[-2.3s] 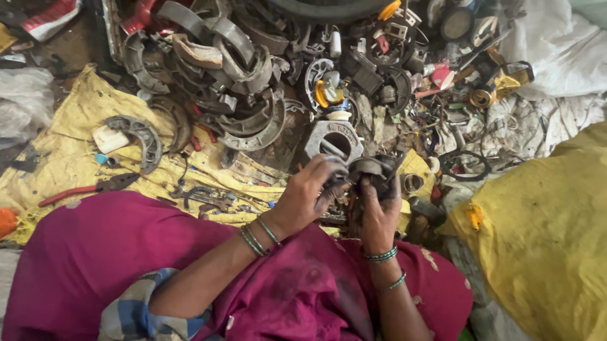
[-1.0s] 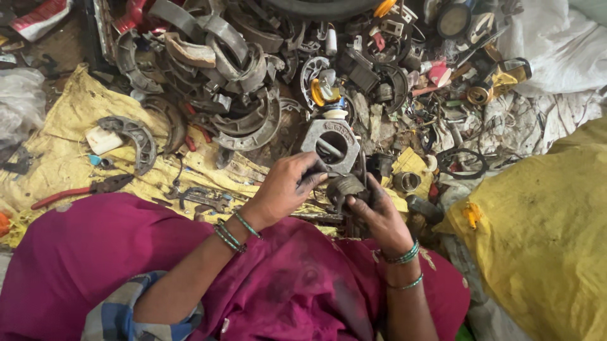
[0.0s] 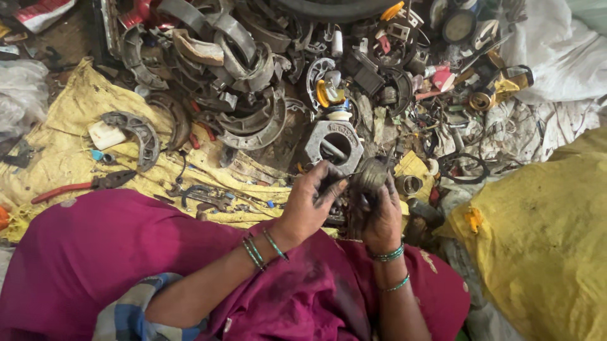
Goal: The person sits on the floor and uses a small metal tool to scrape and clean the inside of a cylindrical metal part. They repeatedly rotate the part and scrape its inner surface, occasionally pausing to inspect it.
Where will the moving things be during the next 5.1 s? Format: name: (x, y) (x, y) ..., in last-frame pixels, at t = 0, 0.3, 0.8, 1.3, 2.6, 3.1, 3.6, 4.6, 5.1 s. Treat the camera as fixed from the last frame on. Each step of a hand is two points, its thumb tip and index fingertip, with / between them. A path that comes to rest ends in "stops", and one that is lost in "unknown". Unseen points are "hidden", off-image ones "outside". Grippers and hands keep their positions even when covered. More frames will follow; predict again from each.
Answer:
cylindrical metal piston: (371, 177) (368, 179) (371, 184) (376, 183) (376, 190) (373, 190) (369, 190) (363, 199) (408, 183)
left hand: (346, 182)/(339, 180) (332, 180)/(332, 171) (347, 190)/(341, 184) (352, 203)/(354, 192) (361, 213)/(359, 205) (345, 213)/(351, 202) (359, 210)/(346, 206) (328, 161)/(328, 167) (327, 190)/(318, 180)
right hand: (381, 184)/(377, 168) (381, 186)/(382, 165) (392, 193)/(368, 180) (397, 199)/(382, 169) (392, 195)/(372, 184) (385, 197)/(369, 187) (398, 191)/(372, 177) (393, 196)/(368, 178) (440, 170)/(399, 166)

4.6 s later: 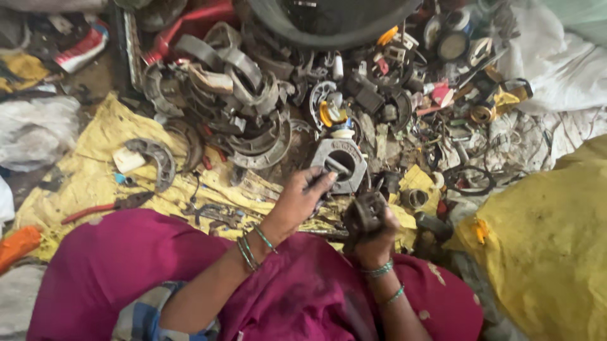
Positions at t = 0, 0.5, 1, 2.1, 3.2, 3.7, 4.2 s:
cylindrical metal piston: (366, 213) (408, 197) (378, 188) (353, 199) (344, 200) (340, 177) (334, 176)
thin metal scraping tool: hidden hidden hidden (373, 188) (371, 192) (371, 183) (350, 199)
left hand: (331, 178)/(332, 183) (330, 205)/(322, 196) (339, 113)/(335, 61) (351, 219)/(355, 179) (354, 223)/(358, 180) (343, 201)/(337, 159) (338, 199)/(329, 160)
right hand: (394, 210)/(371, 194) (439, 183)/(399, 181) (400, 179)/(381, 182) (368, 204)/(359, 189) (374, 202)/(362, 200) (372, 197)/(373, 180) (356, 210)/(355, 194)

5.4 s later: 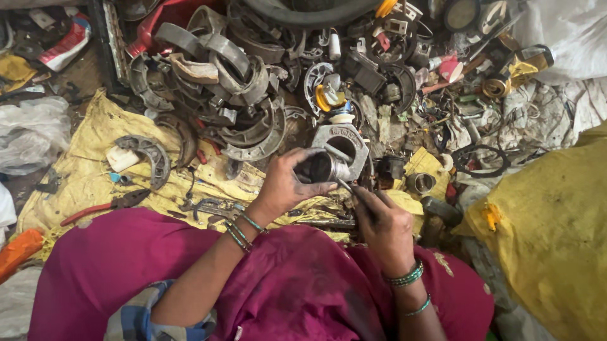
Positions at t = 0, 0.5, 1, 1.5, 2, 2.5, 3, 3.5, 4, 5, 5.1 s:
cylindrical metal piston: (328, 169) (322, 174) (323, 172) (334, 186) (330, 172) (327, 176) (332, 174) (324, 174) (331, 163) (338, 198) (342, 188)
thin metal scraping tool: (351, 190) (353, 187) (351, 189) (356, 185) (350, 191) (351, 193) (356, 185) (354, 186) (360, 188) (362, 184) (366, 182)
left hand: (334, 190)/(322, 154) (336, 194)/(323, 158) (333, 195)/(325, 155) (339, 209)/(337, 163) (335, 193)/(326, 161) (336, 197)/(328, 167) (337, 198)/(330, 160) (337, 194)/(325, 165) (331, 183)/(326, 148) (348, 219)/(346, 176) (350, 211)/(346, 169)
right hand: (358, 200)/(359, 187) (361, 199)/(359, 183) (357, 199)/(358, 187) (362, 197)/(361, 184) (360, 200)/(360, 190) (357, 200)/(359, 195) (363, 194)/(365, 188) (364, 197)/(363, 190) (366, 195)/(368, 190) (370, 194)/(371, 191) (375, 190)/(377, 193)

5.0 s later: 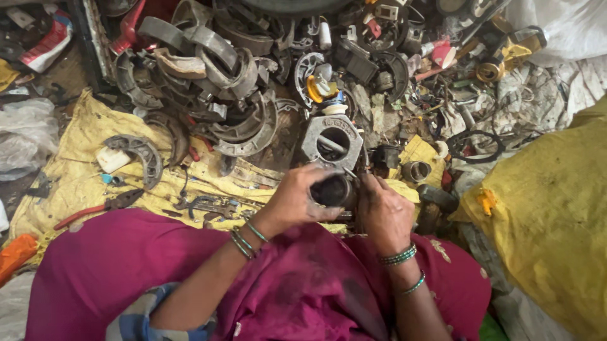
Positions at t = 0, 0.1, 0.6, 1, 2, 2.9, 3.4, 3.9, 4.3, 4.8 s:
cylindrical metal piston: (331, 190) (334, 180) (344, 181) (345, 185) (343, 191) (321, 160) (352, 189) (375, 167) (405, 150) (398, 155)
thin metal scraping tool: (355, 176) (359, 174) (369, 173) (374, 174) (363, 172) hidden hidden hidden hidden hidden
left hand: (341, 211)/(339, 168) (343, 204)/(338, 161) (338, 207)/(339, 160) (336, 208)/(342, 167) (341, 214)/(344, 169) (297, 145)/(313, 142) (321, 167)/(314, 161) (316, 166)/(310, 159) (312, 163)/(306, 153) (314, 164)/(307, 154)
right hand: (363, 186)/(364, 183) (368, 182)/(370, 185) (351, 201)/(350, 165) (359, 193)/(352, 174) (368, 179)/(349, 186) (333, 181)/(341, 155) (359, 170)/(354, 167) (355, 167)/(372, 146) (376, 162)/(399, 152) (368, 161)/(394, 143)

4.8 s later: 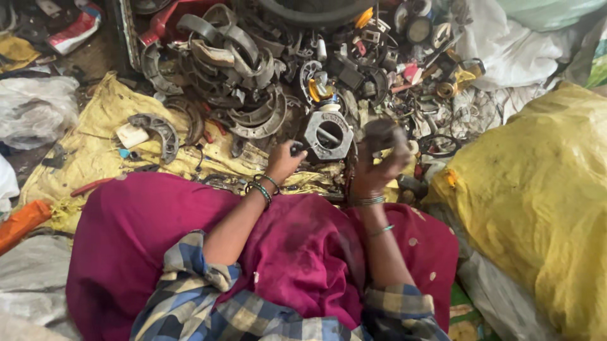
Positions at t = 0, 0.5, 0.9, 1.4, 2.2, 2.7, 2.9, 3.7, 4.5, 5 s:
cylindrical metal piston: (381, 135) (367, 143) (376, 139) (332, 152) (339, 160) (339, 158) (339, 160) (341, 165) (331, 176) (333, 182)
left hand: (310, 149)/(303, 142) (310, 153)/(302, 146) (310, 155)/(302, 148) (334, 170)/(338, 132) (337, 155)/(339, 133) (331, 148)/(329, 140) (331, 151)/(329, 139) (337, 167)/(343, 141) (329, 182)/(324, 165) (319, 166)/(327, 148)
right hand: (358, 141)/(379, 126) (348, 139)/(362, 126) (355, 143)/(387, 137) (351, 156)/(343, 146) (358, 157)/(343, 151) (355, 157)/(341, 154) (354, 158)/(340, 155) (355, 153)/(338, 158) (342, 159)/(332, 175) (338, 163)/(331, 170)

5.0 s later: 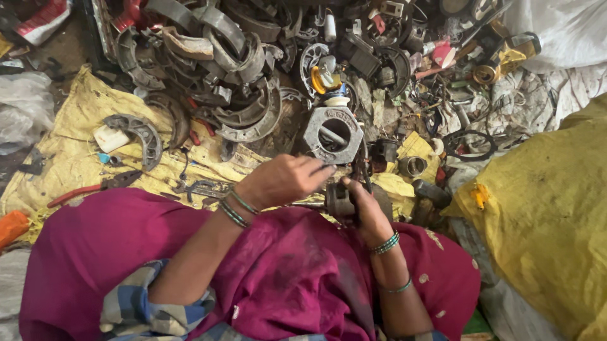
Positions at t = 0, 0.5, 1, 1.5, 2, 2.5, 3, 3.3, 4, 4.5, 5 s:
cylindrical metal piston: (340, 199) (351, 196) (347, 186) (338, 200) (337, 203) (334, 207) (345, 200) (347, 199) (350, 194) (366, 184) (362, 180)
left hand: (321, 187)/(332, 167) (332, 215)/(357, 187) (339, 197)/(351, 169) (327, 215)/(350, 184) (326, 222)/(343, 183) (322, 226)/(340, 188) (331, 215)/(361, 178) (329, 213)/(352, 182) (326, 197)/(334, 188) (331, 188)/(342, 180) (336, 189)/(340, 186)
right hand: (348, 177)/(340, 184) (364, 173)/(342, 185) (369, 172)/(349, 170) (354, 182)/(341, 185) (351, 185)/(338, 188) (350, 186)/(338, 188) (369, 181)/(348, 181) (368, 180)/(352, 179) (364, 169)/(346, 179) (390, 171)/(357, 168) (382, 171)/(369, 167)

